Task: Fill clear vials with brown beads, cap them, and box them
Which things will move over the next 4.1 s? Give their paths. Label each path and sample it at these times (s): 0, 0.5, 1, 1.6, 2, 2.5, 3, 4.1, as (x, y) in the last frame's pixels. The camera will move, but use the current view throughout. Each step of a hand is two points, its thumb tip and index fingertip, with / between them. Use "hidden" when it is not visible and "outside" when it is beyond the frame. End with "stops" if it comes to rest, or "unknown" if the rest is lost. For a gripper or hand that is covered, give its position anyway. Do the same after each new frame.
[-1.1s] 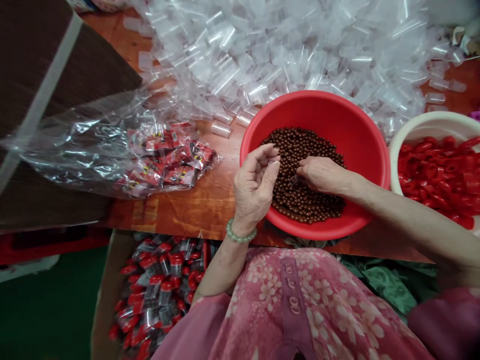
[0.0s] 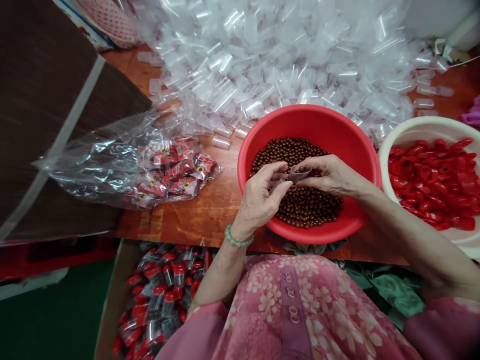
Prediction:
clear plastic vial: (297, 175) (306, 185) (295, 178) (302, 174) (304, 177) (304, 179) (305, 191) (307, 200)
clear plastic vial: hidden hidden (288, 205) (286, 206) (292, 211) (294, 208) (293, 211) (301, 217)
left hand: (290, 182)/(289, 165) (312, 188)/(315, 173) (303, 185)/(303, 170) (303, 191)/(311, 170) (313, 194)/(316, 178) (306, 193)/(315, 181) (311, 200)/(318, 187) (313, 208)/(319, 205)
right hand: (295, 184)/(290, 178) (309, 192)/(318, 195) (297, 189)/(298, 187) (303, 187)/(301, 183) (305, 194)/(302, 188) (313, 190)/(309, 188) (317, 182)/(307, 180) (319, 194)/(315, 193)

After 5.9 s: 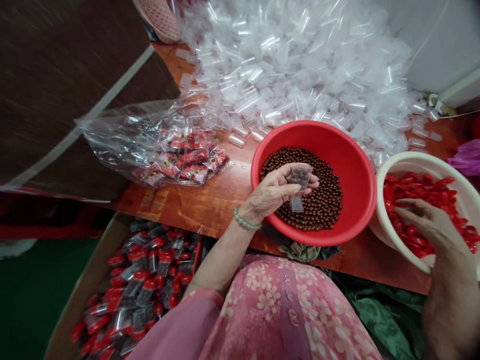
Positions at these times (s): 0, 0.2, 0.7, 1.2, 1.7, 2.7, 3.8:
clear plastic vial: (299, 176) (303, 181) (307, 185) (299, 185) (292, 180) stops
red plastic cap: hidden hidden (325, 173) (309, 174) (297, 173) (303, 172) (300, 174)
left hand: (305, 189)/(310, 170) (310, 186)/(313, 175) (318, 193)/(318, 187) (313, 191)/(311, 188) (309, 178)/(307, 176) (306, 180)/(307, 174) (307, 181)/(308, 166)
right hand: (393, 205)/(396, 202) (408, 192)/(417, 182) (321, 179)/(324, 166) (308, 180)/(307, 171) (297, 193)/(293, 170) (292, 194)/(302, 160) (288, 194)/(297, 164)

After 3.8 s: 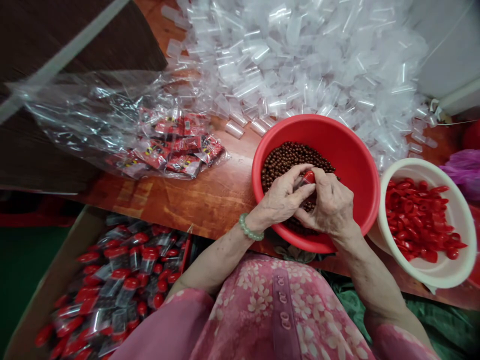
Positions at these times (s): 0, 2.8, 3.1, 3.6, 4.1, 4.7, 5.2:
clear plastic vial: hidden hidden (296, 201) (302, 192) (301, 201) (285, 186) (307, 177)
clear plastic vial: (234, 129) (234, 129) (242, 129) (245, 149) (249, 156) (248, 154) hidden
left hand: (316, 185)/(316, 168) (226, 137)/(229, 135) (235, 131)/(243, 126) (242, 148)/(241, 146) (245, 155)/(247, 156) (251, 146)/(247, 137) unknown
right hand: (294, 198)/(308, 166) (256, 208)/(269, 205) (289, 202)/(303, 197) (302, 196)/(303, 193) (305, 204)/(303, 204) (282, 195)/(278, 185) (305, 189)/(299, 173)

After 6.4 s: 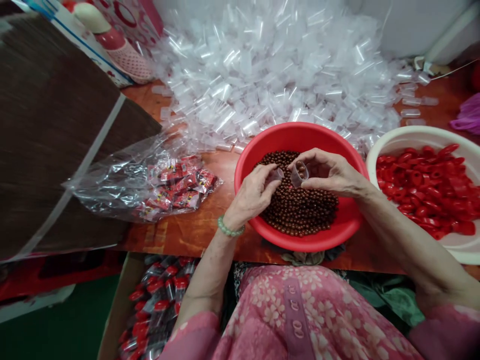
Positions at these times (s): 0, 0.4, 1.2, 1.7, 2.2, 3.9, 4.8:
clear plastic vial: (299, 174) (297, 179) (287, 187) (287, 189) (288, 190) (278, 187) (266, 178)
clear plastic vial: (275, 176) hidden hidden hidden hidden (273, 211) (272, 207)
left hand: (278, 181)/(279, 167) (306, 194)/(298, 165) (300, 198)/(296, 179) (297, 200)/(297, 182) (293, 199)/(295, 185) (286, 204)/(288, 177) (282, 186)/(275, 170)
right hand: (297, 187)/(291, 167) (304, 189)/(298, 169) (293, 190)/(293, 174) (297, 193)/(308, 181) (299, 187)/(299, 185) unknown

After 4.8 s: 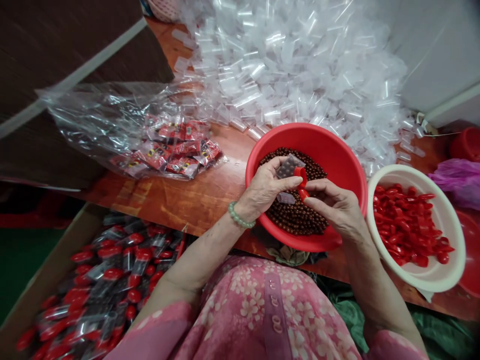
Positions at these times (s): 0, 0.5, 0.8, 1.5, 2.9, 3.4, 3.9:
clear plastic vial: (289, 168) (285, 165) (288, 168) (288, 168) (296, 186) stops
left hand: (307, 180)/(299, 164) (306, 178)/(295, 161) (304, 176)/(297, 167) (307, 176)/(298, 169) (306, 192)/(302, 193) (313, 187)/(305, 190) (317, 190)/(302, 193)
right hand: (302, 200)/(302, 189) (305, 198)/(300, 187) (319, 199)/(315, 189) (298, 188)/(305, 178) (307, 189)/(311, 180) (290, 196)/(305, 164) (288, 200)/(302, 169)

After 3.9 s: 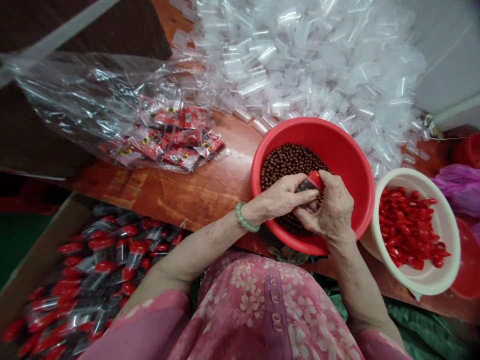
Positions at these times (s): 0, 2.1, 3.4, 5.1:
clear plastic vial: hidden (289, 194) (300, 193) (290, 183)
left hand: (335, 196)/(314, 196) (146, 224)/(136, 211) (297, 203)/(299, 169) (298, 202)/(300, 169)
right hand: (296, 201)/(316, 170) (288, 199)/(285, 193) (306, 210)/(291, 186) unknown

